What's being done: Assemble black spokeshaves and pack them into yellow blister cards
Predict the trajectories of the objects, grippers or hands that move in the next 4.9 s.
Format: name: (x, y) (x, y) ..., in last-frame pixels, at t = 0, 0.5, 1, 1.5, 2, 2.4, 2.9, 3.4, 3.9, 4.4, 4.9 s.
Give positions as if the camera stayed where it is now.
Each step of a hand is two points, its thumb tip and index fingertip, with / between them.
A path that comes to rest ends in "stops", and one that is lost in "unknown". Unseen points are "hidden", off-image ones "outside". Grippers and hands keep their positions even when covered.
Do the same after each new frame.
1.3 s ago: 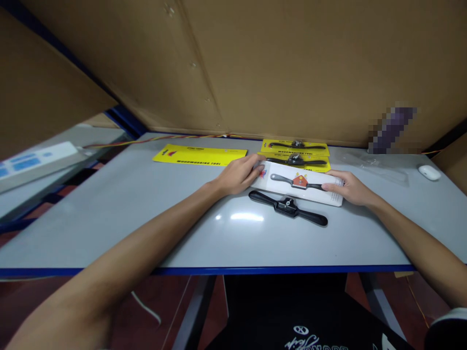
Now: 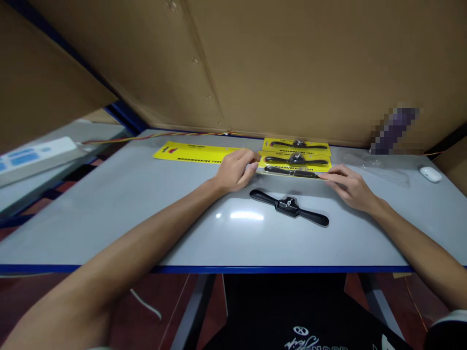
black spokeshave: (288, 207) (288, 207) (288, 207) (288, 207) (288, 207) (290, 208) (292, 207) (293, 208) (292, 208) (299, 202) (299, 202)
clear plastic blister shell: (372, 169) (372, 169) (372, 170) (353, 176) (290, 200) (290, 208) (291, 207) (291, 207) (292, 206) (297, 203) (298, 200)
left hand: (256, 163)/(257, 166) (249, 154)/(248, 159) (241, 150)/(240, 148) (244, 152)/(245, 152) (253, 163)/(252, 164) (279, 201)/(281, 195) (283, 203)/(276, 206) (279, 218)/(275, 207) (271, 203)/(276, 203) (279, 198)/(280, 200) (273, 195)/(274, 196)
right hand: (329, 183)/(316, 177) (323, 193)/(313, 183) (356, 165)/(363, 155) (339, 170)/(342, 163) (305, 222)/(294, 209) (306, 225)/(290, 209) (308, 217)/(304, 213) (311, 212)/(304, 213) (312, 212)/(306, 212) (315, 226)/(309, 209) (319, 208)/(310, 197)

